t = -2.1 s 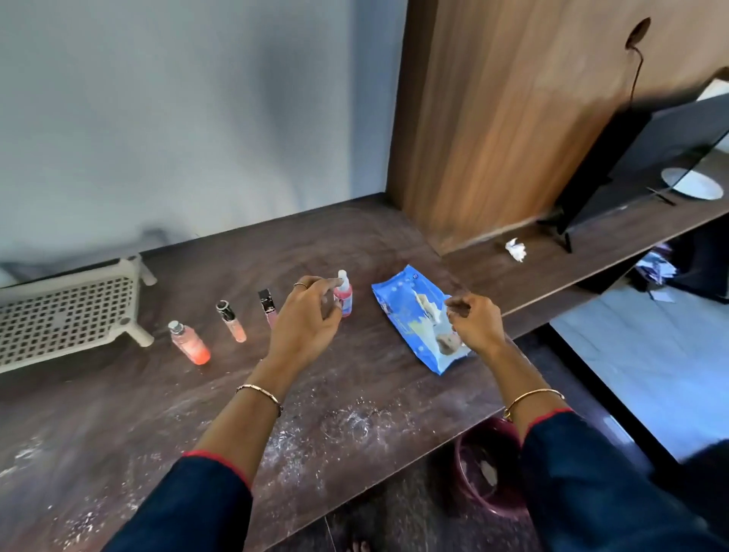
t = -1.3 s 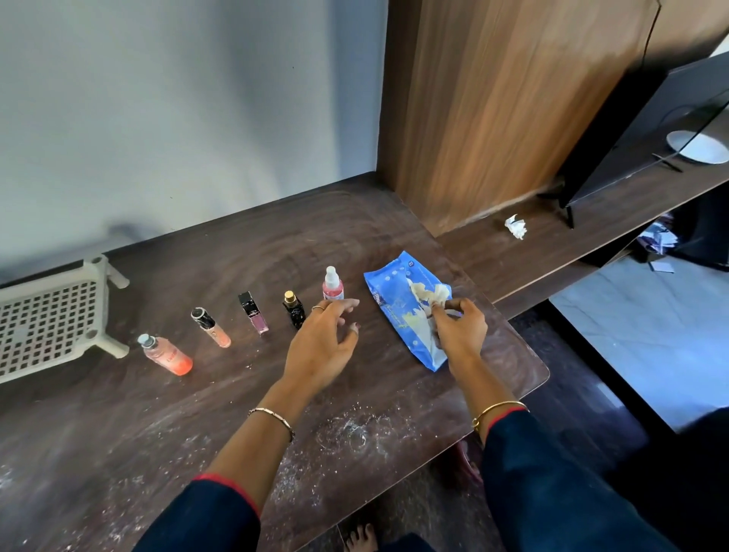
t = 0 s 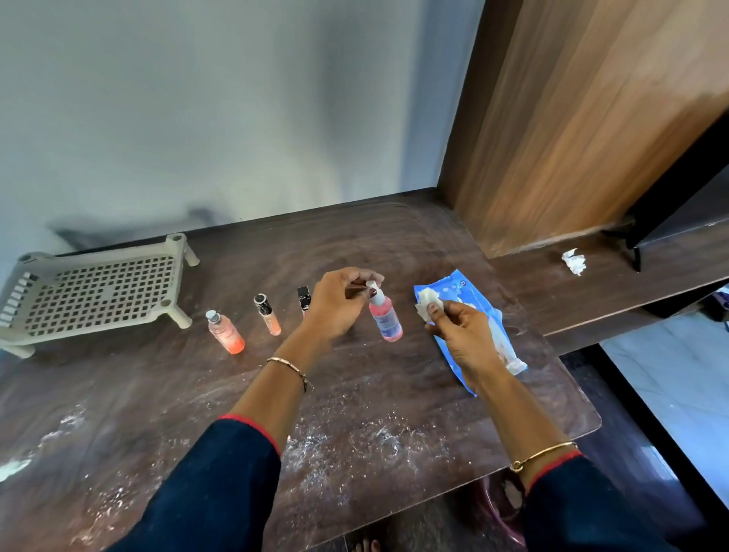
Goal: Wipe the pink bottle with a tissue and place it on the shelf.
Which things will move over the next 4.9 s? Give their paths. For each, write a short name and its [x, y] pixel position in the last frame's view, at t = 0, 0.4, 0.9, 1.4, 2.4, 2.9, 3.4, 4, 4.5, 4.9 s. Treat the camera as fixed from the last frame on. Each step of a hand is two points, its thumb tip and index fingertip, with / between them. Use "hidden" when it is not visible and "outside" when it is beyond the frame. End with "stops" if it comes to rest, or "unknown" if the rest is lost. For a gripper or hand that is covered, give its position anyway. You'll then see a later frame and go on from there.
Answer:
pink spray bottle with white cap: [385, 314] [351, 333] [321, 354] [327, 390] [332, 416] [320, 420] [316, 417] [315, 429] [313, 437] [306, 434]
small white tissue: [428, 303] [356, 301] [330, 393] [335, 427] [338, 438] [326, 444] [304, 413] [317, 424] [317, 460] [302, 432]
left hand: [367, 292]/[381, 282] [331, 291]/[338, 278] [294, 319]/[302, 303] [307, 361]/[315, 345] [335, 393]/[331, 382] [319, 393]/[319, 393] [304, 397]/[301, 387] [308, 403]/[304, 409] [314, 411]/[305, 408] [304, 413]/[297, 401]
right hand: [428, 304]/[421, 306] [366, 307]/[354, 300] [347, 402]/[333, 387] [353, 427]/[338, 423] [353, 434]/[338, 437] [341, 441]/[330, 442] [328, 419]/[313, 417] [334, 423]/[323, 426] [332, 456]/[317, 457] [322, 444]/[311, 426]

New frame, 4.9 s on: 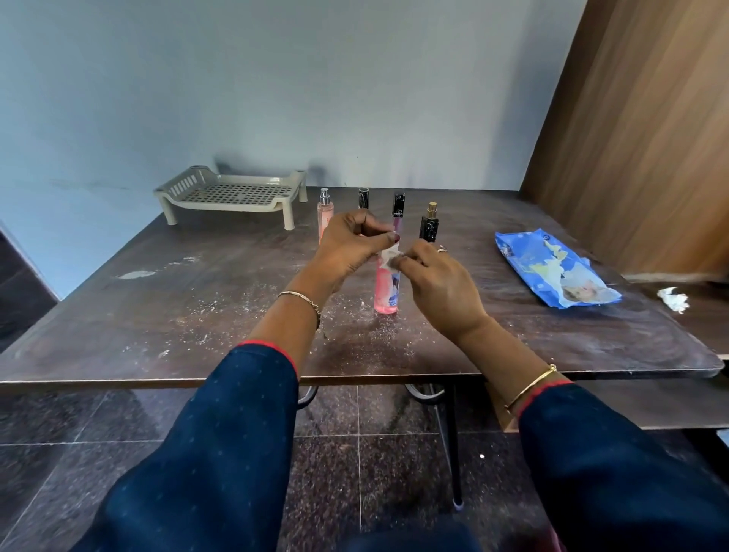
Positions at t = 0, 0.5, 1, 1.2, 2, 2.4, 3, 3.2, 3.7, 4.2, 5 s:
pink spray bottle with white cap: [387, 281] [382, 279] [378, 278] [375, 278] [363, 282] [357, 279] [355, 280] [350, 283] [352, 279] stops
small white tissue: [390, 257] [388, 267] [379, 318] [376, 256] [360, 261] [357, 303] [356, 257] [347, 276] [367, 279] [353, 296] [355, 309]
left hand: [395, 240]/[389, 237] [387, 240]/[384, 235] [380, 237]/[376, 231] [376, 236]/[377, 229] [366, 244]/[367, 228] [355, 244]/[352, 232] [359, 242]/[354, 230] [354, 241]/[352, 230] [346, 242]/[347, 231] [362, 243]/[357, 233] [351, 248]/[352, 233]
right hand: [408, 267]/[397, 262] [399, 276]/[390, 272] [392, 306]/[377, 309] [393, 265]/[384, 261] [380, 270]/[367, 262] [378, 306]/[360, 304] [362, 262]/[363, 257] [357, 274]/[350, 276] [372, 280]/[367, 278] [371, 305]/[354, 297] [381, 311]/[370, 309]

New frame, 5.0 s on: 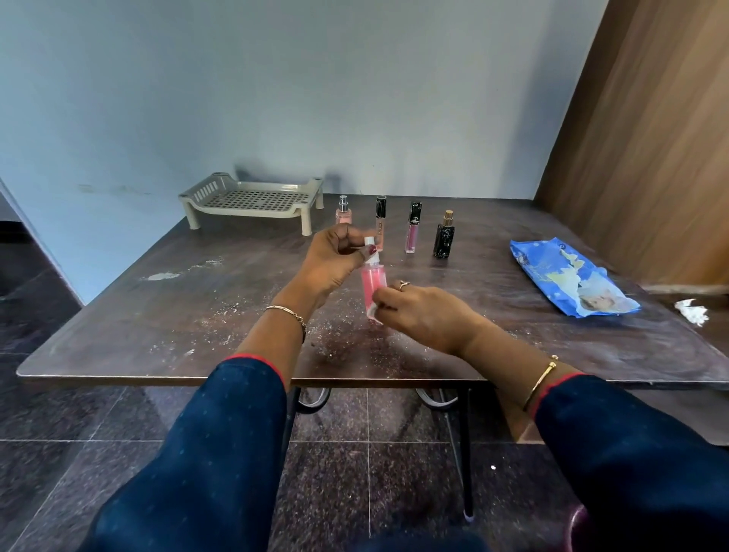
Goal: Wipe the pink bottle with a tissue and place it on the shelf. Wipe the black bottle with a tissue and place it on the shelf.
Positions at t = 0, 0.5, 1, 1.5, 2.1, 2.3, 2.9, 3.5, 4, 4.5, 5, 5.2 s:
pink spray bottle with white cap: [374, 283] [369, 285] [371, 289] [344, 265] [272, 179] [278, 181] [285, 189] stops
black bottle with gold cap: [444, 238] [444, 238] [444, 238] [444, 238] [444, 238] [444, 238] [444, 238] [444, 238] [444, 238] [447, 241] [437, 280] [441, 288]
small white tissue: [374, 313] [372, 315] [382, 299] [368, 264] [314, 229] [311, 225] [308, 235] [373, 241] [454, 256] [464, 260] [475, 275] [468, 284]
left hand: [371, 254]/[372, 239] [368, 254]/[369, 239] [366, 259]/[367, 240] [335, 235]/[328, 222] [269, 147]/[264, 142] [273, 148]/[271, 145] [281, 157]/[276, 151] [359, 180]/[359, 177] [452, 201]/[451, 200] [450, 219]/[456, 216] [447, 254]/[446, 246] [448, 263]/[449, 254]
right hand: [399, 316]/[389, 314] [394, 319]/[383, 316] [386, 299]/[383, 295] [375, 270]/[374, 260] [315, 233]/[316, 224] [313, 229]/[313, 220] [309, 240]/[309, 230] [374, 246]/[376, 240] [456, 254]/[459, 255] [465, 258]/[468, 260] [478, 278]/[485, 273] [474, 287]/[477, 281]

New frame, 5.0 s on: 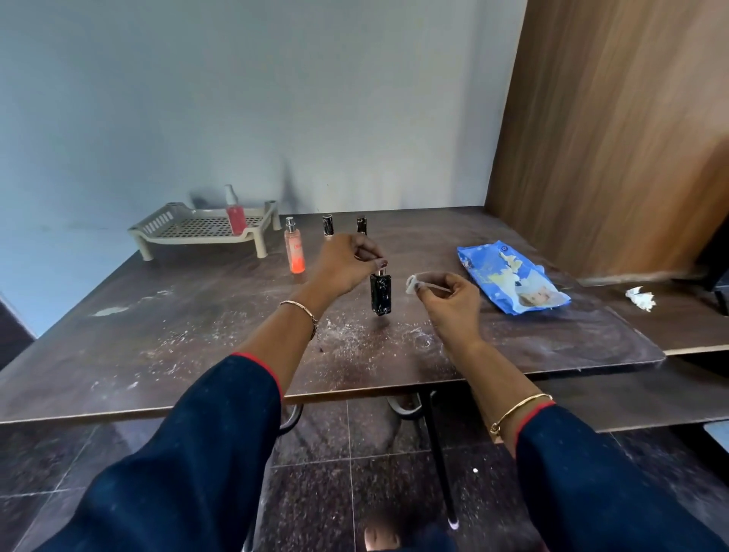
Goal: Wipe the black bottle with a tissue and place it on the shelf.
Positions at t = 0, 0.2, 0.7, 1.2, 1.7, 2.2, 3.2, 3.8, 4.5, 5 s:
small white tissue: [412, 283] [406, 292] [391, 294] [387, 321] [387, 294] [384, 321] [391, 294] [387, 313] [386, 319] [407, 287]
left hand: [384, 265]/[382, 258] [384, 274]/[385, 266] [389, 275]/[383, 272] [388, 277]/[384, 273] [389, 275]/[384, 272] [388, 277]/[381, 275] [390, 277]/[387, 273] stops
right hand: [416, 285]/[420, 280] [412, 294]/[414, 289] [387, 293]/[396, 291] [387, 318]/[394, 318] [389, 294]/[391, 293] [385, 322]/[397, 320] [397, 297]/[399, 295] [393, 310]/[392, 309] [394, 317]/[394, 317] [417, 289]/[419, 291]

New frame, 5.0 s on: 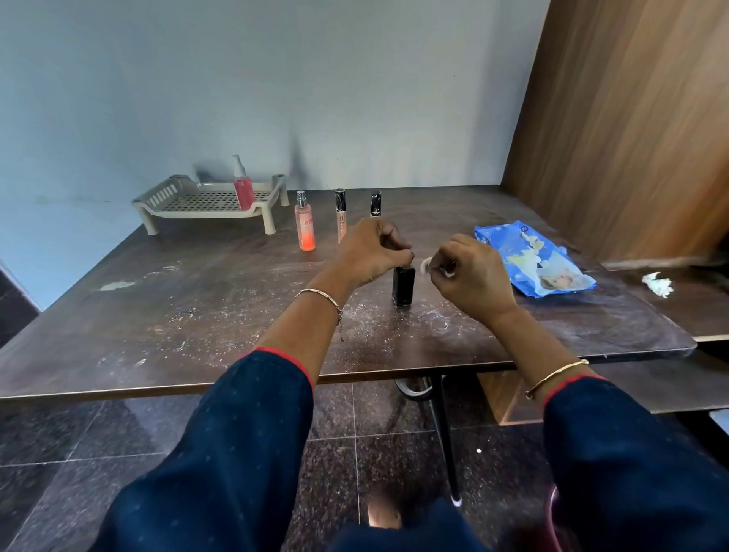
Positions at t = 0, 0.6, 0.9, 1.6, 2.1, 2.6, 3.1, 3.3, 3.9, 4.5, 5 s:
small white tissue: [426, 266] [404, 287] [401, 308] [407, 280] [406, 284] [410, 282] [407, 284] [410, 283] [411, 280] [407, 279] [406, 292]
right hand: [437, 269]/[439, 271] [414, 288]/[410, 286] [421, 309]/[413, 313] [410, 279]/[409, 273] [409, 286]/[407, 279] [414, 286]/[414, 279] [416, 286]/[414, 280] [420, 285]/[415, 281] [414, 282]/[421, 277] [408, 280]/[417, 277] [409, 292]/[417, 289]

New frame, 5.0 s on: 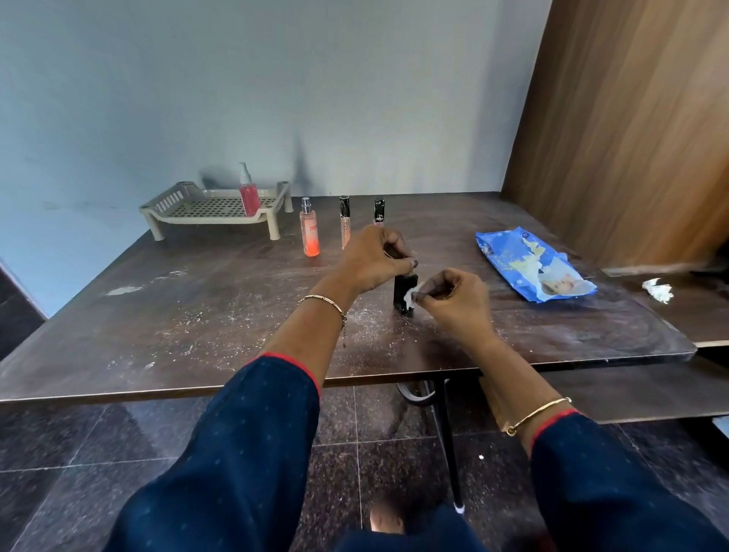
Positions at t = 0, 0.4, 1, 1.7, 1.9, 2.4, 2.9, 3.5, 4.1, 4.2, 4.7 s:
black bottle with gold cap: [403, 291] [405, 290] [405, 290] [404, 290] [405, 290] [406, 294] [337, 309] [333, 318] [333, 309] [333, 315] [334, 316]
small white tissue: [410, 297] [408, 309] [424, 303] [403, 310] [423, 304] [438, 289] [383, 311] [341, 302] [338, 330] [340, 304] [336, 299]
left hand: [412, 266]/[410, 263] [412, 265]/[410, 263] [412, 266]/[411, 263] [412, 267]/[411, 263] [412, 267]/[412, 263] [410, 273]/[412, 261] [332, 278]/[339, 267] [334, 283]/[341, 273] [338, 279]/[337, 269] stops
right hand: [413, 296]/[421, 294] [408, 307]/[421, 307] [429, 295]/[433, 298] [404, 304]/[413, 308] [428, 297]/[432, 300] [437, 288]/[438, 286] [384, 314]/[389, 304] [353, 306]/[344, 300] [354, 333]/[347, 329] [352, 307]/[346, 304] [352, 304]/[341, 296]

